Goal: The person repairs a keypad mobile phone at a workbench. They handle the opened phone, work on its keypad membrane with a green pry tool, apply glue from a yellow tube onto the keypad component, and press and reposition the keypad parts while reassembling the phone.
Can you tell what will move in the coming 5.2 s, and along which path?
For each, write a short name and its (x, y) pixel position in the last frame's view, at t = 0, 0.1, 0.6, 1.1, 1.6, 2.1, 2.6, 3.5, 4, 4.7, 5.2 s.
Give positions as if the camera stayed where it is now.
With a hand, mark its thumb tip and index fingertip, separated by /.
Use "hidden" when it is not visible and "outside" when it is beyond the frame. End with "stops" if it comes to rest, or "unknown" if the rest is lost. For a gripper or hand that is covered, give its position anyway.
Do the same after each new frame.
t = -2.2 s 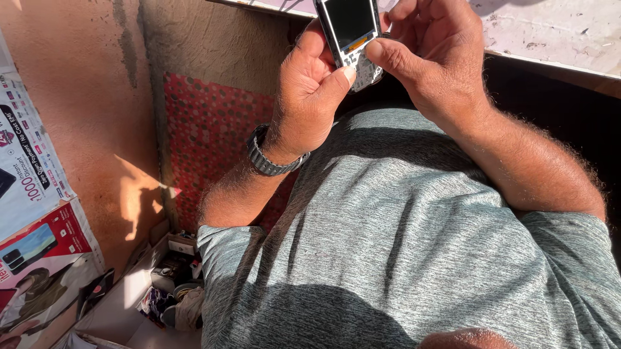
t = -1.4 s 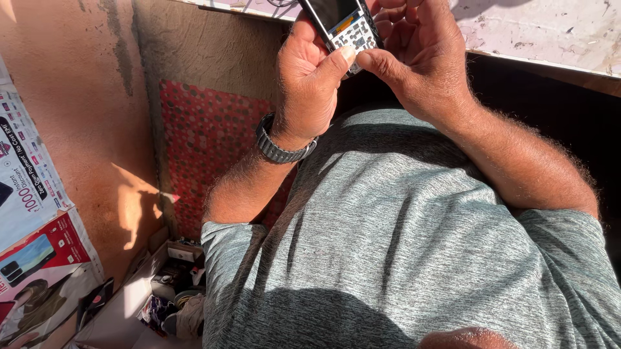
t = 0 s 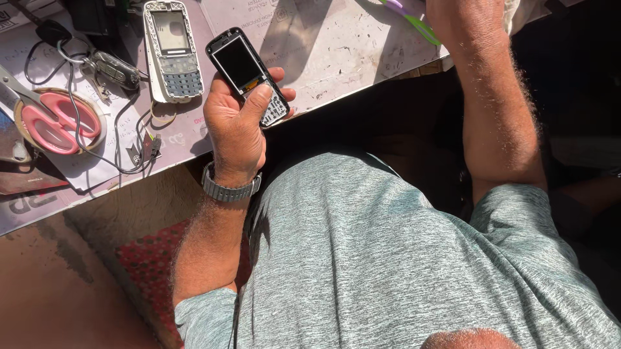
black keypad phone body: (246, 78) (250, 74) (263, 72) (264, 73) (264, 73) (265, 74) (266, 77) (266, 76) (260, 64) (261, 65) (265, 72)
white keypad membrane: (271, 107) (272, 102) (277, 90) (277, 90) (278, 91) (278, 92) (280, 93) (277, 90) stops
green utility knife: hidden hidden (345, 58) (333, 80) (334, 78) (334, 81) (335, 89) (358, 68) (355, 57) (341, 76) (339, 73)
left hand: (265, 84)/(258, 69) (268, 81)/(263, 66) (266, 80)/(267, 53) (268, 88)/(267, 56) (268, 88)/(269, 57) (269, 89)/(269, 58) (267, 92)/(268, 60) (266, 91)/(268, 59) (267, 93)/(266, 48) (266, 83)/(266, 48) (267, 86)/(267, 58)

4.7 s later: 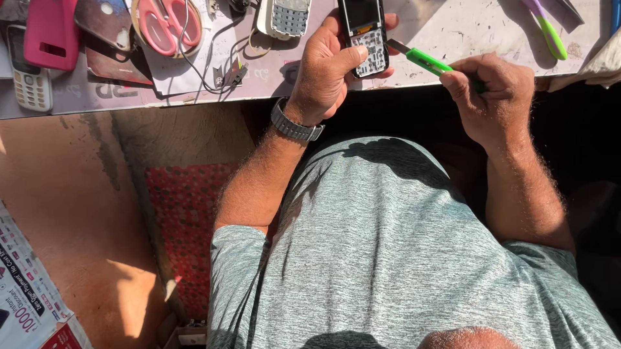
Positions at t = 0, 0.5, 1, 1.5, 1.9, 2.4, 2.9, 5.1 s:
black keypad phone body: (364, 28) (369, 33) (371, 34) (370, 38) (371, 47) (372, 51) (366, 42) (362, 20)
white keypad membrane: (370, 52) (369, 57) (371, 58) (371, 58) (372, 61) (373, 61) (370, 59) (375, 69)
green utility knife: (435, 66) (436, 58) (439, 55) (432, 66) (426, 75) (425, 74) (420, 72) outside
left hand: (362, 48)/(375, 12) (362, 51)/(374, 22) (363, 51)/(377, 24) (364, 50)/(375, 28) (362, 47)/(379, 32) (361, 50)/(376, 43) (366, 58)/(382, 33) (323, 14)/(307, 7)
right hand: (442, 74)/(454, 77) (440, 70)/(452, 73) (443, 71)/(456, 71) (437, 80)/(450, 73) (433, 88)/(445, 82) (433, 90)/(443, 82) (423, 85)/(433, 81) unknown

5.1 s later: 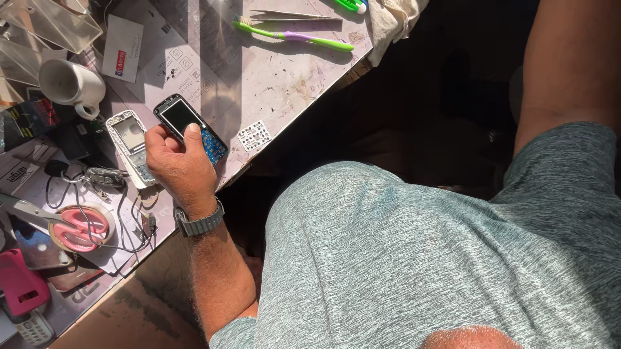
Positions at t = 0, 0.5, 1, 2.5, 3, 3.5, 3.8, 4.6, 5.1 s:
black keypad phone body: (190, 129) (197, 125) (203, 121) (172, 159) stops
yellow glue tube: hidden hidden outside hidden hidden (302, 124) (311, 120) (303, 123) (299, 124)
left hand: (192, 125)/(177, 130) (202, 114)/(185, 115) (199, 110)/(181, 111) (264, 142)/(257, 130) (263, 145)/(261, 128) (262, 142)/(249, 120) (262, 144)/(250, 121) unknown

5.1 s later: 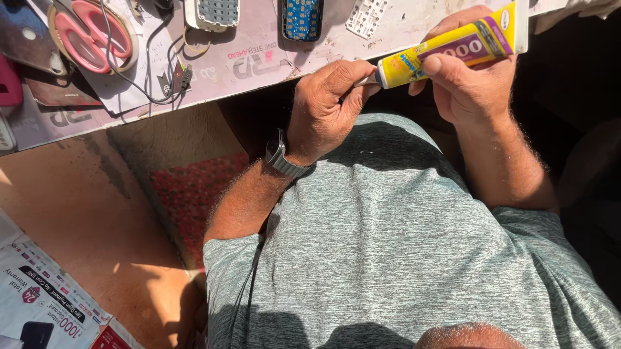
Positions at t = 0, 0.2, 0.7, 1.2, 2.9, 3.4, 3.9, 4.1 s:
yellow glue tube: (451, 48) (461, 46) (476, 24) (475, 14) outside (571, 23) outside outside
white glue tube cap: (366, 80) (374, 71) (389, 57) (376, 51) (584, 11) (520, 14) outside outside
left hand: (374, 85)/(377, 68) (376, 80)/(378, 63) (393, 66)/(389, 52) (382, 60)/(381, 52) unknown
right hand: (436, 60)/(445, 34) (442, 51)/(444, 36) (473, 28)/(480, 11) (444, 40)/(460, 18) outside outside/(595, 12) outside outside

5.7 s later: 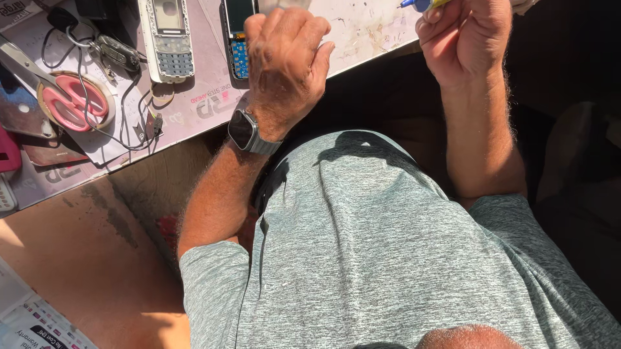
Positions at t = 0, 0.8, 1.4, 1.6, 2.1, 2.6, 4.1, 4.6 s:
yellow glue tube: (433, 3) (337, 41) (374, 22) (376, 22) (371, 21) (367, 23) (368, 24) (367, 19)
left hand: (331, 42)/(327, 31) (313, 96)/(305, 64) (302, 81)/(299, 68) (301, 78)/(298, 68) (305, 76)/(298, 63) (307, 77)/(297, 61) (308, 84)/(298, 64) (305, 85)/(297, 64)
right hand: outside (349, 24)/(353, 23) (358, 26)/(368, 22) (360, 27)/(372, 24) (356, 34)/(367, 14) (348, 34)/(360, 15) (348, 30)/(359, 14) (346, 25)/(357, 12)

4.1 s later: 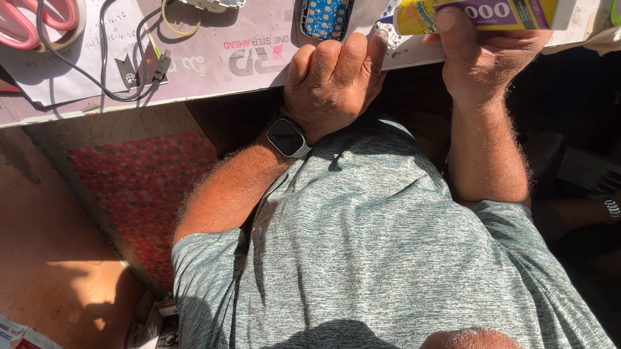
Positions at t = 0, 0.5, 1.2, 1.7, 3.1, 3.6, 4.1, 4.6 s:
yellow glue tube: (477, 15) (484, 10) (491, 5) (491, 5) outside outside outside outside
right hand: (452, 13)/outside (459, 8)/outside (466, 2)/outside outside outside outside outside outside

